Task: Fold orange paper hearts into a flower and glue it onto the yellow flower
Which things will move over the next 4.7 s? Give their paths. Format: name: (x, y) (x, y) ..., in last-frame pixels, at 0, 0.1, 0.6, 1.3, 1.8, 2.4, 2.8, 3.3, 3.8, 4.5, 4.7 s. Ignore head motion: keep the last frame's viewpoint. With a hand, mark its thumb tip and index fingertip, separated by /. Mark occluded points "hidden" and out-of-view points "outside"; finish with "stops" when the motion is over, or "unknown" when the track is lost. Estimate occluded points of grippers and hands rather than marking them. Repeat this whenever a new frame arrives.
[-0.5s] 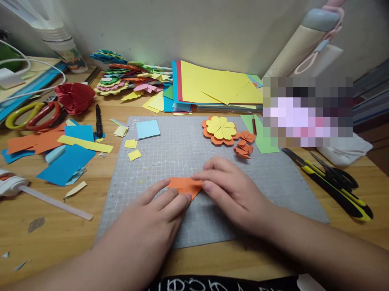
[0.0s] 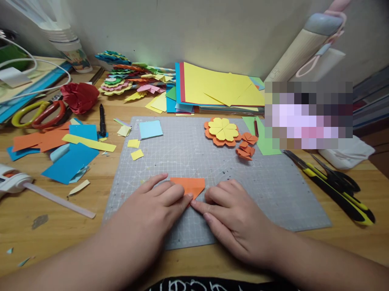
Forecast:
folded orange paper piece: (187, 188) (188, 188) (187, 189) (198, 195) (209, 208) (205, 178) (194, 187) (192, 193) (193, 194) (192, 189) (191, 189)
left hand: (179, 214)/(191, 208) (179, 213)/(193, 205) (180, 211)/(196, 204) (187, 199)/(189, 201) (193, 208)/(183, 223) (183, 194)/(191, 189) (181, 187)/(183, 197) (183, 199)/(181, 205) (186, 200)/(185, 208) (185, 193)/(181, 201) (188, 191)/(181, 201)
right hand: (208, 215)/(189, 206) (210, 208)/(191, 204) (220, 183)/(206, 191) (201, 196)/(205, 202) (202, 198)/(202, 193) (203, 188)/(210, 199) (208, 187)/(204, 170) (200, 196)/(203, 202) (201, 199)/(200, 203) (201, 189)/(203, 197) (199, 189)/(203, 195)

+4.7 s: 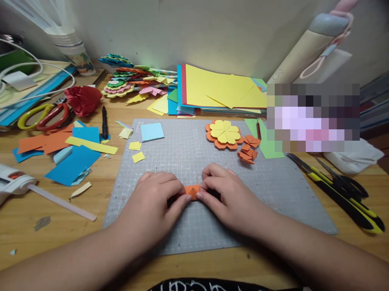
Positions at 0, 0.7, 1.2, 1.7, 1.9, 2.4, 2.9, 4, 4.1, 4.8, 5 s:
folded orange paper piece: (192, 192) (190, 193) (192, 192) (190, 193) (191, 193) (191, 193) (191, 193) (190, 188) (191, 194) (198, 197) (200, 208)
left hand: (188, 195)/(181, 205) (185, 194)/(176, 200) (186, 194)/(186, 197) (173, 185)/(186, 194) (176, 186)/(186, 194) (175, 187)/(188, 195) (178, 187)/(186, 196) (185, 186)/(187, 174) (190, 189)/(190, 190) (211, 184)/(203, 193) (210, 196)/(205, 204)
right hand: (199, 192)/(204, 199) (200, 191)/(204, 198) (200, 188)/(204, 198) (198, 214)/(190, 203) (191, 219)/(185, 210) (201, 250)/(186, 227) (212, 231)/(196, 208) (200, 188)/(204, 199) (196, 187)/(205, 199) (208, 185)/(208, 197) (205, 192)/(209, 202)

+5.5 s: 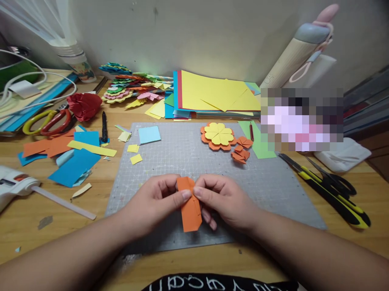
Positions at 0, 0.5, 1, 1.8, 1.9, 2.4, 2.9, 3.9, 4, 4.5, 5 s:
folded orange paper piece: (190, 205) (191, 208) (191, 202) (189, 199) (191, 201) (192, 199) (193, 201) (196, 209) (197, 210) (192, 196) (197, 198)
left hand: (196, 193)/(194, 203) (198, 195)/(192, 203) (190, 193)/(187, 194) (188, 190)/(184, 201) (189, 191)/(184, 202) (189, 189)/(182, 200) (190, 191)/(182, 202) (194, 198)/(187, 210) (195, 198)/(187, 210) (189, 187)/(186, 195) (194, 197)/(191, 202)
right hand: (192, 190)/(200, 205) (191, 206)/(213, 215) (196, 197)/(200, 202) (192, 197)/(191, 207) (192, 197)/(194, 209) (192, 192)/(196, 201) (192, 192)/(200, 204) (193, 200)/(205, 212) (195, 200)/(206, 215) (198, 188)/(202, 198) (198, 190)/(201, 196)

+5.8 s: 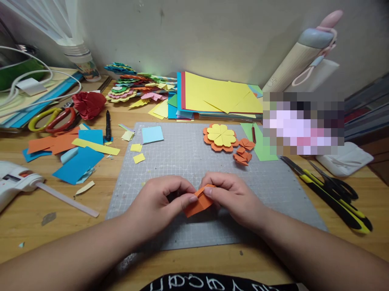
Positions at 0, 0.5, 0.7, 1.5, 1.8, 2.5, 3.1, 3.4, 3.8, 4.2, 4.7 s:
folded orange paper piece: (198, 202) (196, 202) (196, 201) (190, 209) (192, 208) (196, 199) (197, 204) (198, 207) (198, 208) (197, 205) (194, 199)
left hand: (196, 196)/(197, 202) (197, 194)/(194, 201) (197, 193)/(194, 198) (192, 207)/(194, 210) (195, 205)/(194, 208) (196, 193)/(195, 198) (196, 201)/(195, 207) (194, 202)/(195, 209) (195, 203)/(194, 212) (198, 200)/(192, 209) (196, 192)/(191, 202)
right hand: (203, 189)/(208, 203) (201, 192)/(206, 206) (201, 189)/(207, 202) (201, 204)/(200, 209) (200, 200)/(204, 205) (200, 191)/(205, 202) (200, 197)/(207, 207) (201, 201)/(207, 209) (200, 202)/(206, 210) (198, 196)/(206, 207) (197, 190)/(202, 202)

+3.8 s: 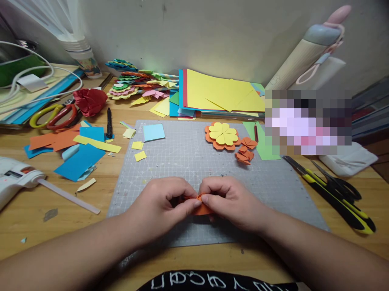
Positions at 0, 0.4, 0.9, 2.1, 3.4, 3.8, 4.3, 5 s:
folded orange paper piece: (200, 206) (199, 203) (196, 197) (195, 202) (204, 202) (208, 199) (212, 202) (211, 206)
left hand: (197, 201)/(195, 210) (200, 198)/(193, 207) (198, 190)/(193, 200) (199, 191)/(192, 203) (200, 196)/(191, 208) (199, 195)/(194, 200) (200, 194)/(194, 201) (202, 200)/(192, 204)
right hand: (202, 200)/(208, 208) (200, 194)/(208, 205) (199, 188)/(204, 200) (198, 191)/(204, 203) (198, 193)/(206, 202) (197, 196)/(202, 202) (198, 201)/(200, 203) (197, 207)/(199, 208)

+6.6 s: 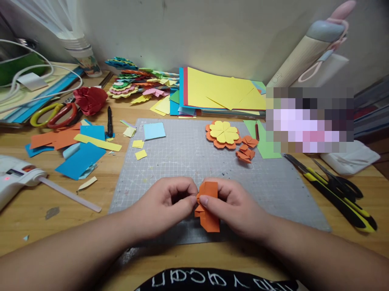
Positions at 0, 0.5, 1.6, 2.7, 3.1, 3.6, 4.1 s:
folded orange paper piece: (208, 207) (205, 213) (209, 202) (209, 198) (211, 201) (216, 193) (217, 193)
left hand: (199, 200)/(191, 208) (193, 206)/(185, 216) (201, 189)/(193, 200) (200, 187)/(192, 201) (202, 195)/(193, 208) (206, 198)/(199, 197) (205, 197)/(201, 198)
right hand: (199, 200)/(206, 209) (200, 209)/(210, 222) (201, 192)/(201, 201) (199, 194)/(200, 204) (198, 198)/(208, 208) (202, 186)/(207, 199) (204, 189)/(207, 202)

